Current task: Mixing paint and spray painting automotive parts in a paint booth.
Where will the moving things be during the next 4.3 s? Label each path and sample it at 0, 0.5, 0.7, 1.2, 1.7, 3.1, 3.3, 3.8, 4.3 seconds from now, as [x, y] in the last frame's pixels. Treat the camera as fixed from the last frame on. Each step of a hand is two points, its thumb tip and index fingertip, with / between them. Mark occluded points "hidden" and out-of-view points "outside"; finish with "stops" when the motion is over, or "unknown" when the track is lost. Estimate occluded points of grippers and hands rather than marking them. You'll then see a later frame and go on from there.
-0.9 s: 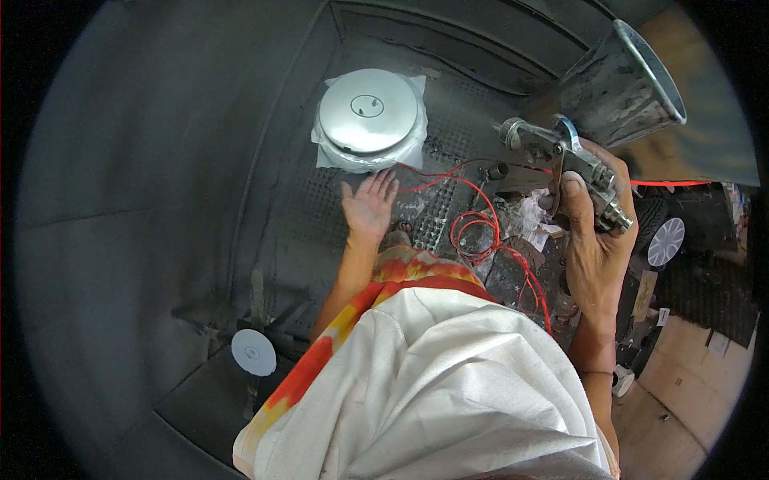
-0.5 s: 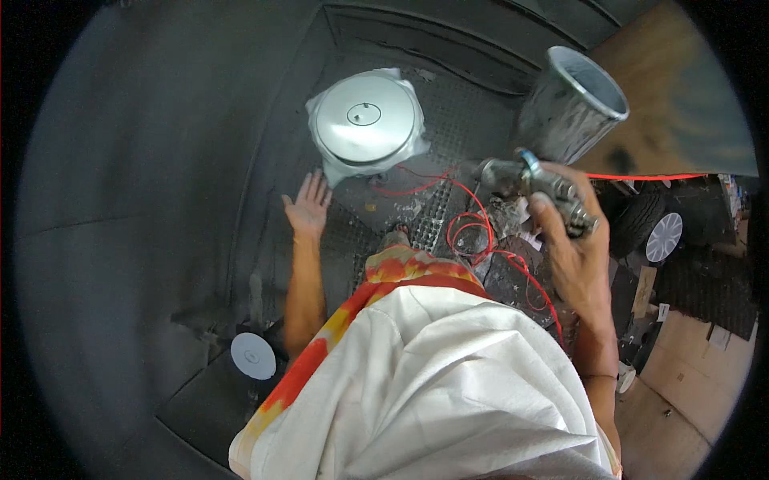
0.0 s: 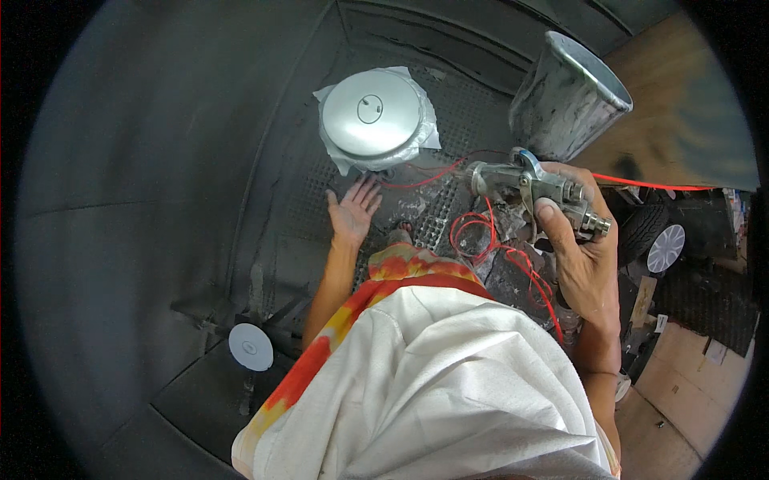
metal spray gun with paint cup: [543, 164] [566, 158] [536, 184] [589, 150] [587, 178] [551, 190] [588, 177] [524, 199] [594, 171]
left hand: [327, 189]/[365, 177] [355, 180]/[395, 167] [355, 182]/[392, 167] [308, 173]/[340, 162] [334, 182]/[367, 176] [347, 182]/[381, 173] [343, 183]/[376, 172] [296, 175]/[325, 159] [341, 182]/[376, 172]
right hand: [542, 200]/[542, 172] [558, 194]/[561, 171] [532, 223]/[532, 191] [581, 182]/[584, 158] [576, 212]/[580, 188] [538, 226]/[542, 203] [575, 211]/[583, 187] [521, 237]/[523, 208] [581, 201]/[588, 178]

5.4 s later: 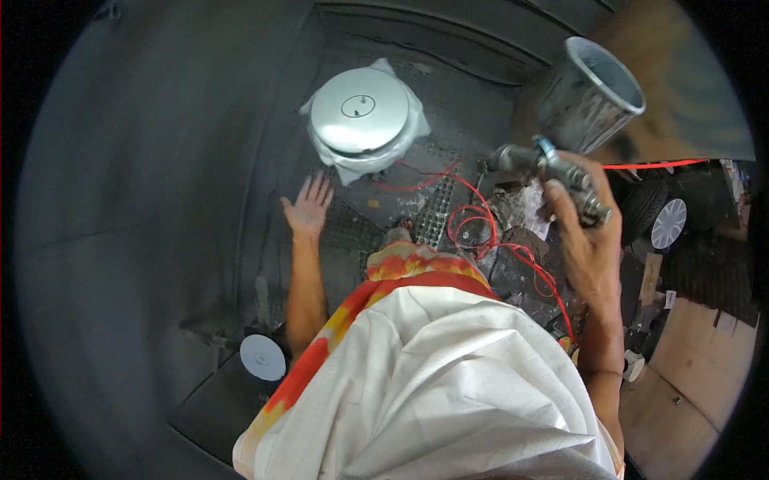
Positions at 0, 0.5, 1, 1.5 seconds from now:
metal spray gun with paint cup: [554, 152] [517, 161] [569, 142] [590, 136]
left hand: [280, 195]/[311, 176] [308, 218]/[340, 206] [351, 213]/[381, 213] [396, 251]/[417, 241]
right hand: [550, 187]/[554, 164] [521, 194]/[520, 170] [563, 175]/[564, 154] [587, 167]/[578, 145]

